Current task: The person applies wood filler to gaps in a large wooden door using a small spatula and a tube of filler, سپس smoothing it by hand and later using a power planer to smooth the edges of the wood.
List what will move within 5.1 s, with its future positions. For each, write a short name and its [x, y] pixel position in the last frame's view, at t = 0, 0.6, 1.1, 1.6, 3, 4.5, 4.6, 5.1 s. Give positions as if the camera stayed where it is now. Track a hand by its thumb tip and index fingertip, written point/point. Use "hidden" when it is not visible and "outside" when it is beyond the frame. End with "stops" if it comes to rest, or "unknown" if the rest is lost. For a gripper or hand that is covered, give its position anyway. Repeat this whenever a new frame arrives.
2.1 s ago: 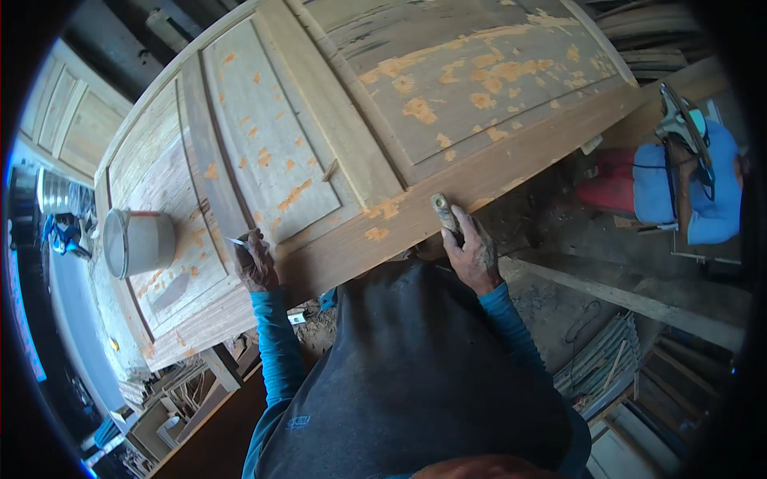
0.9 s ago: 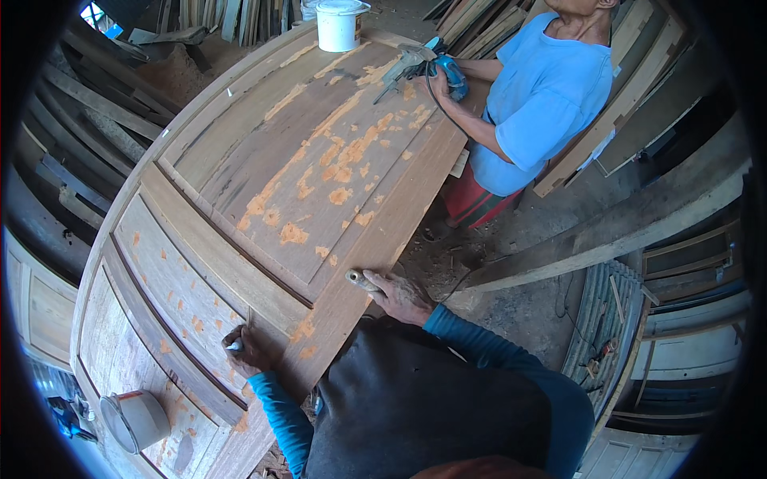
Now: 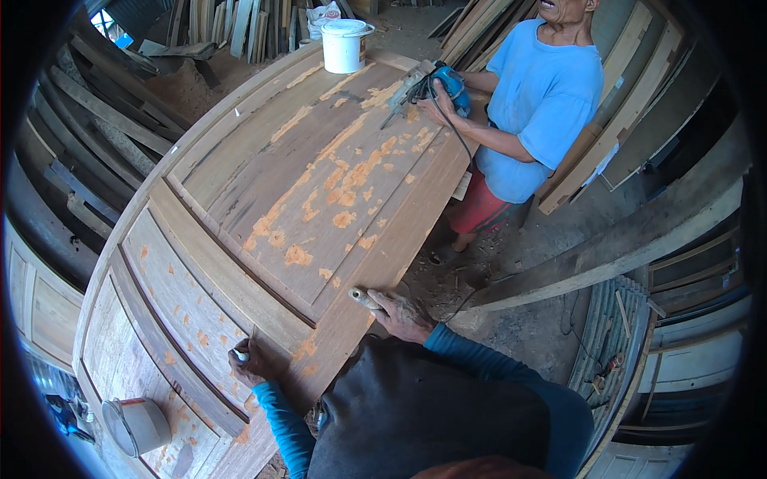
wooden-handled putty knife: [367, 299] [366, 299] [371, 296] [377, 292] [383, 287] [403, 205] [400, 203] [396, 204]
right hand: [376, 313]/[372, 291] [378, 311]/[374, 290] [381, 309]/[377, 283] [385, 306]/[384, 276] [390, 300]/[389, 284] [386, 205]/[396, 203] [384, 205]/[395, 203] [380, 207]/[393, 206]

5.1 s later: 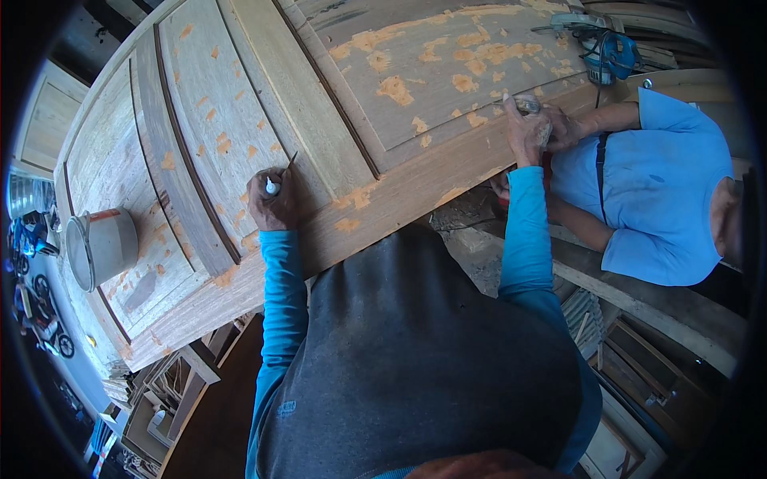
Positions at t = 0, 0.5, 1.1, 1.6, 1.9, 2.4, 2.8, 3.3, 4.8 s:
small white glue bottle: [272, 187] [276, 187] [275, 186] [273, 185] [273, 184] [269, 174] [143, 252] [78, 239] hidden
wooden-handled putty knife: [521, 105] [496, 118] [507, 110] [494, 101] [467, 108] [451, 114] [407, 125] [406, 128] [402, 115]
left hand: [285, 174]/[278, 180] [287, 174]/[280, 179] [287, 173]/[279, 177] [287, 172]/[279, 175] [286, 173]/[279, 176] [274, 168]/[274, 163] [142, 240]/[142, 222] [84, 235]/[83, 235] [115, 352]/[103, 344]
right hand: [506, 97]/[515, 104] [479, 109]/[485, 115] [489, 101]/[502, 98] [472, 99]/[484, 89] [453, 111]/[463, 97] [434, 124]/[446, 102] [387, 142]/[395, 114] [383, 143]/[391, 118] [366, 130]/[401, 95]

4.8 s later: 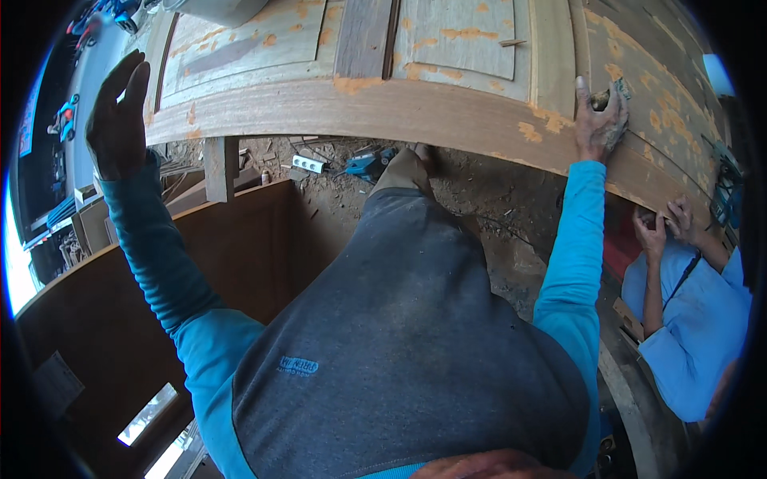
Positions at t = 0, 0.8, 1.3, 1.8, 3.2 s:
blue corded power planer: [369, 164] [369, 164] [369, 164] [369, 164] [359, 190]
left hand: [144, 69]/[136, 58] [335, 242]/[326, 227] [304, 237]/[303, 228] [299, 238]/[297, 231] [356, 190]/[355, 173]
right hand: [577, 81]/[612, 84] [602, 72]/[622, 82] [422, 232]/[451, 231] [363, 272]/[377, 268] [349, 274]/[364, 276]

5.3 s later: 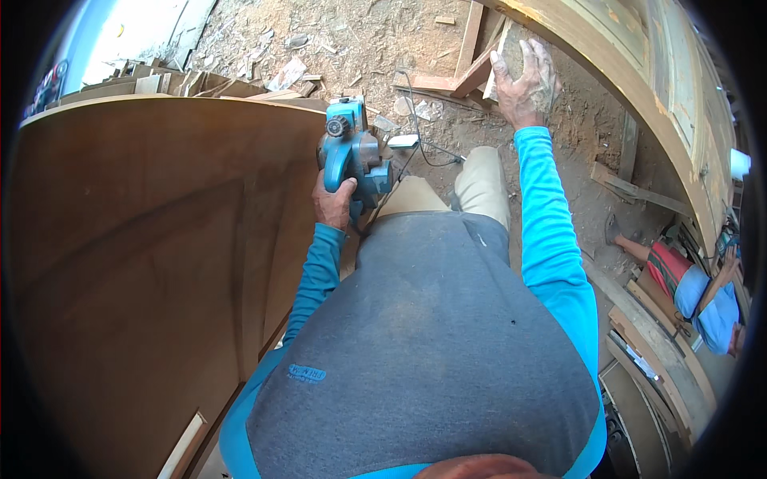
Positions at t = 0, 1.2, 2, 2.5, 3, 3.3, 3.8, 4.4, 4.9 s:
blue corded power planer: [351, 153] [337, 173] [320, 181] [313, 189] [346, 232] [466, 349] [491, 381] [444, 393] [432, 404]
left hand: [351, 180]/[343, 172] [351, 178]/[336, 166] [339, 188]/[323, 177] [337, 201]/[325, 190] [346, 213]/[338, 201] [365, 252]/[359, 224] [424, 367]/[435, 322] [404, 344]/[420, 304] [346, 440]/[403, 428]
right hand: [490, 57]/[523, 40] [498, 50]/[518, 38] [502, 52]/[519, 41] [504, 52]/[520, 42] [487, 107]/[488, 100] [404, 278]/[397, 248] [460, 302]/[465, 301] [459, 384]/[460, 376] [430, 247]/[433, 231]

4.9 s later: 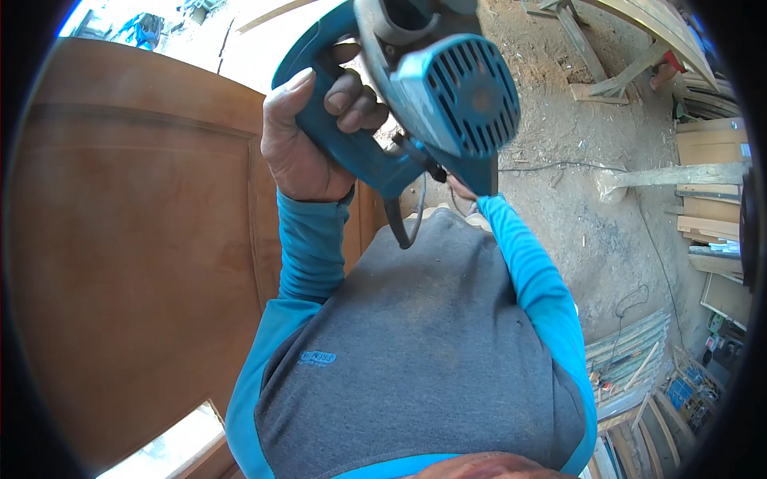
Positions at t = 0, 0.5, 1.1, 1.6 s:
blue corded power planer: [401, 84] [474, 147] [465, 169] [469, 174]
left hand: [290, 79]/[342, 46] [440, 189]/[446, 160] [453, 196]/[448, 176] [456, 203]/[451, 183]
right hand: [446, 183]/[442, 169] [464, 65]/[468, 60] [566, 113]/[579, 117] [557, 101]/[573, 109]

